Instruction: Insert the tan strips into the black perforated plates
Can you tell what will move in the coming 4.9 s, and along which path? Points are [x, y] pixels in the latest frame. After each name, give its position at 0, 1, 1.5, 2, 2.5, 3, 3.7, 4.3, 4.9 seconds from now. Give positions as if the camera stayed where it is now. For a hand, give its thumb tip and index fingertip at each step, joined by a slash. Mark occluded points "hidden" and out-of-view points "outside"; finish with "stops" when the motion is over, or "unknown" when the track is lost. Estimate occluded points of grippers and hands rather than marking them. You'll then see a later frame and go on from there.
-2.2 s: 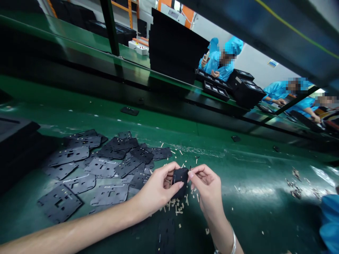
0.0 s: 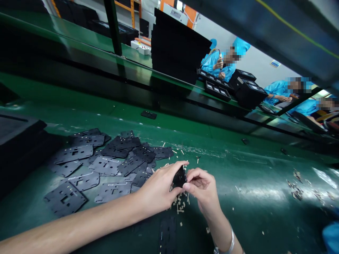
black perforated plate: [179, 178] [180, 121] [217, 130] stops
small tan strip: hidden hidden hidden hidden [180, 168] [181, 170] [181, 170] [181, 170] [156, 125]
left hand: [182, 186]/[190, 164] [182, 126]/[182, 111] [178, 168]/[184, 167] [179, 167]/[183, 168] [179, 170]/[182, 170] [179, 170]/[181, 171] [180, 171]/[180, 180] [176, 173]/[183, 177] [157, 127]/[160, 130]
right hand: [183, 184]/[188, 184] [197, 168]/[195, 172] [185, 190]/[183, 190] [189, 183]/[186, 183] [190, 178]/[187, 180] [191, 182]/[189, 184] [186, 174]/[181, 172] [185, 176]/[180, 174] [181, 153]/[175, 150]

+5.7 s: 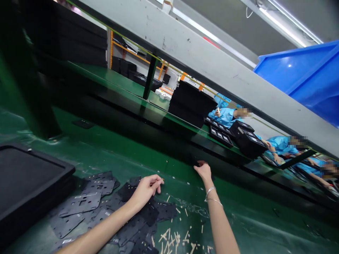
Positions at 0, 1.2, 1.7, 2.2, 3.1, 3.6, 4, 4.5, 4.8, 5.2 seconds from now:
black perforated plate: [201, 164] [172, 205] [176, 203] stops
small tan strip: [162, 180] [167, 173] [161, 221] outside outside outside outside outside outside hidden
right hand: [196, 165]/[198, 163] [174, 214]/[173, 204] unknown

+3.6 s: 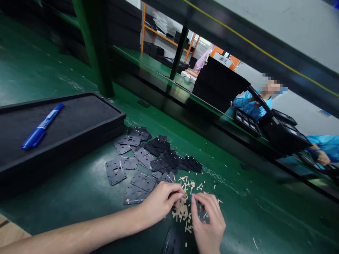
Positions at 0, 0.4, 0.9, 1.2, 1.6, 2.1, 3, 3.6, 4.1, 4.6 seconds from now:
black perforated plate: [194, 164] [194, 164] [194, 164] [194, 164] [194, 164] [199, 169] [194, 202] stops
small tan strip: [184, 194] [185, 198] [185, 202] [183, 208] hidden hidden hidden hidden hidden hidden
left hand: [183, 193]/[184, 205] [181, 198]/[183, 209] [185, 197]/[180, 206] [182, 205]/[179, 209] [190, 184]/[190, 193] [199, 170]/[201, 166] [203, 203]/[197, 195] stops
right hand: [194, 201]/[191, 200] [187, 204]/[184, 201] [193, 207]/[189, 203] [189, 213]/[185, 212] [200, 204]/[200, 206] [211, 189]/[210, 193] [208, 196]/[208, 200] [207, 196]/[206, 199] stops

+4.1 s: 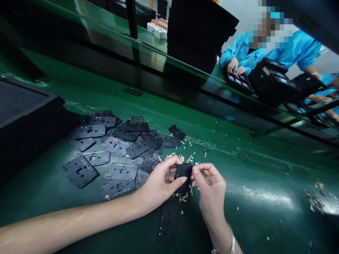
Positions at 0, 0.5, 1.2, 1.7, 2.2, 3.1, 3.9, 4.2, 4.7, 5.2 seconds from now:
black perforated plate: [183, 176] [183, 176] [182, 176] [182, 176] [183, 176] [183, 176] [184, 179] [184, 187] [185, 173] [184, 174]
left hand: [189, 179]/[182, 173] [188, 177]/[182, 171] [185, 176]/[181, 174] [185, 176]/[181, 172] [185, 177]/[181, 174] [186, 178]/[181, 173] [191, 180]/[183, 169] [191, 190]/[185, 177] [193, 186]/[194, 168] [191, 185]/[194, 169]
right hand: [194, 168]/[194, 171] [194, 169]/[194, 171] [193, 169]/[193, 172] [193, 169]/[195, 170] [192, 169]/[193, 170] [193, 168]/[194, 170] [196, 168]/[195, 171] [197, 177]/[198, 178] [200, 174]/[199, 177] [198, 172]/[198, 176]

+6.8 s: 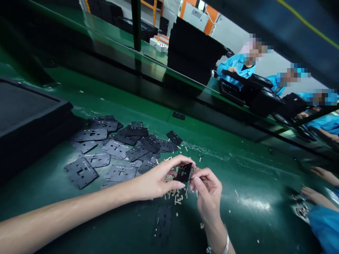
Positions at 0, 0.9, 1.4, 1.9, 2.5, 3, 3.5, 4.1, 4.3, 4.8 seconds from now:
black perforated plate: [183, 174] [186, 186] [176, 111] [171, 112] stops
black perforated plate: [179, 116] [179, 116] [179, 116] [196, 120] [156, 174] [153, 173] [151, 171] stops
left hand: [183, 183]/[196, 165] [190, 185]/[201, 171] [175, 118]/[177, 102] [193, 121]/[191, 118] [153, 177]/[159, 161] [168, 176]/[171, 177] [168, 182]/[164, 190] [168, 189]/[167, 199] [168, 190]/[166, 199] [159, 187]/[164, 191]
right hand: [196, 178]/[194, 180] [196, 178]/[195, 178] [200, 171]/[198, 171] [197, 171]/[193, 171] [200, 170]/[196, 168] [199, 165]/[198, 168] [172, 185]/[168, 188] [174, 185]/[176, 185] [173, 186]/[174, 187] [172, 185]/[167, 187]

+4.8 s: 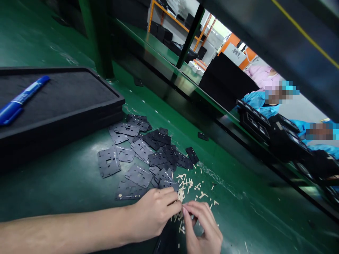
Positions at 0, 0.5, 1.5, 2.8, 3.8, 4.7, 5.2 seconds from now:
black perforated plate: [168, 186] [168, 186] [168, 186] [168, 186] [173, 193] [167, 190] [167, 190]
left hand: [172, 207]/[175, 213] [171, 205]/[175, 209] [172, 207]/[173, 217] [182, 208]/[176, 218] [170, 195]/[174, 184] [182, 176]/[176, 161] [155, 183]/[176, 166]
right hand: [187, 211]/[182, 211] [186, 210]/[180, 209] [185, 213]/[180, 211] [194, 211]/[190, 208] [189, 192]/[183, 196] [179, 229]/[174, 236] [168, 221]/[169, 217]

